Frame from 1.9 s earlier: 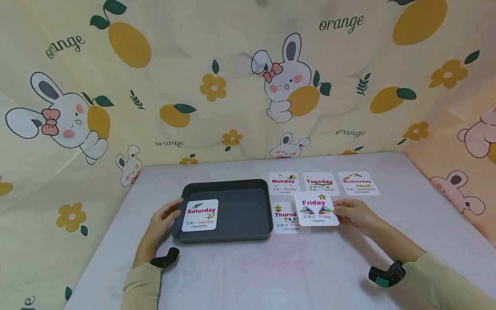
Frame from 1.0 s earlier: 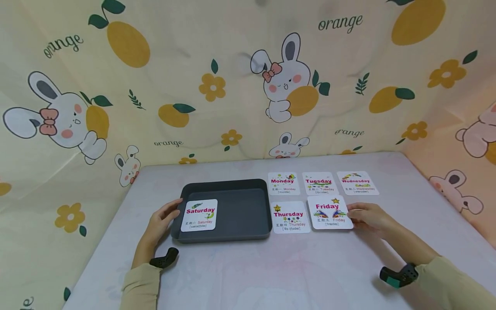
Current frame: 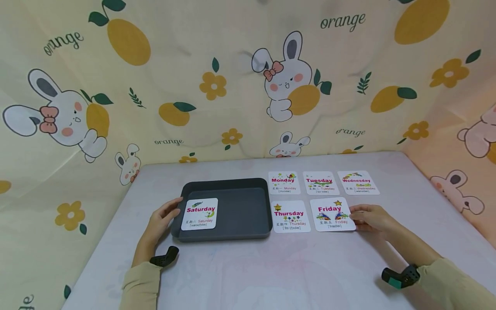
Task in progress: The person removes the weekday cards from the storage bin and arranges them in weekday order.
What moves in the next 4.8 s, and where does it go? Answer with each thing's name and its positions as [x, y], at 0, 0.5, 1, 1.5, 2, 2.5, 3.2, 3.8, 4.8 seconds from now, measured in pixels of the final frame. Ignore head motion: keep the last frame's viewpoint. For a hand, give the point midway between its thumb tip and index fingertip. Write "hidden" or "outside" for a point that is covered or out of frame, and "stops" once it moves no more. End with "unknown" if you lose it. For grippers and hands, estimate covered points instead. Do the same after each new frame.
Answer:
right hand: [353, 213] [354, 215] [354, 215] [343, 213] [331, 212] [320, 210] [302, 212] [285, 211] [253, 210]

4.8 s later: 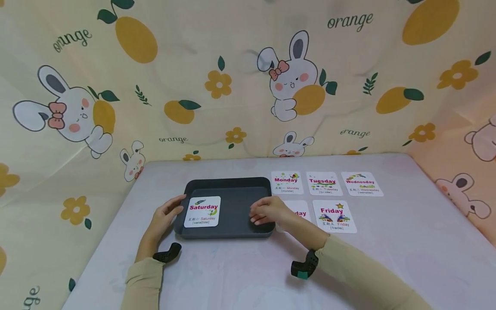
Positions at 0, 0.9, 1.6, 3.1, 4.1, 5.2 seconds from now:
right hand: [256, 209] [235, 204] [229, 205] [219, 208] [223, 207] [231, 209]

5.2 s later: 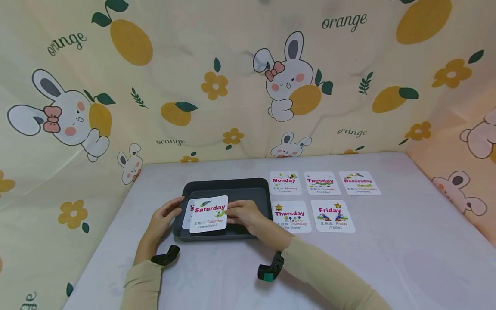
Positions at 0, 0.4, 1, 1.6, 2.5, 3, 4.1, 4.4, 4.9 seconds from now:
white Saturday card: [208, 214] [212, 213] [223, 212] [235, 209] [253, 208] [267, 209] [296, 202] [305, 198] [318, 196]
right hand: [229, 210] [233, 209] [244, 208] [257, 206] [276, 204] [288, 205] [316, 198] [325, 196] [339, 194]

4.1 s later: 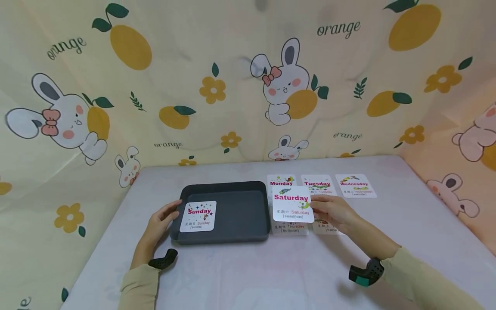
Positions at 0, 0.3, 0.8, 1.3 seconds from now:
white Saturday card: [293, 204] [302, 200] [315, 198] [324, 201]
right hand: [313, 200] [321, 198] [335, 196] [342, 198]

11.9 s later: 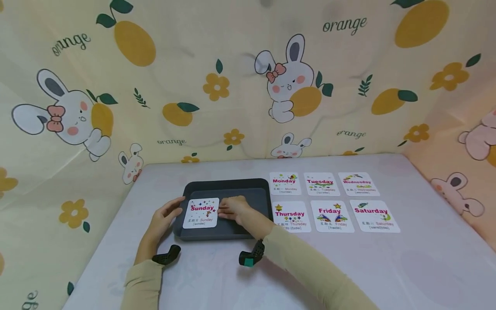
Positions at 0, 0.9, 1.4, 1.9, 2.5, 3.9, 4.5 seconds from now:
white Sunday card: [201, 213] [200, 211] [199, 213] [201, 213] [208, 213] [241, 221] [261, 228]
right hand: [225, 203] [220, 199] [218, 203] [222, 202] [230, 202] [264, 210] [282, 216]

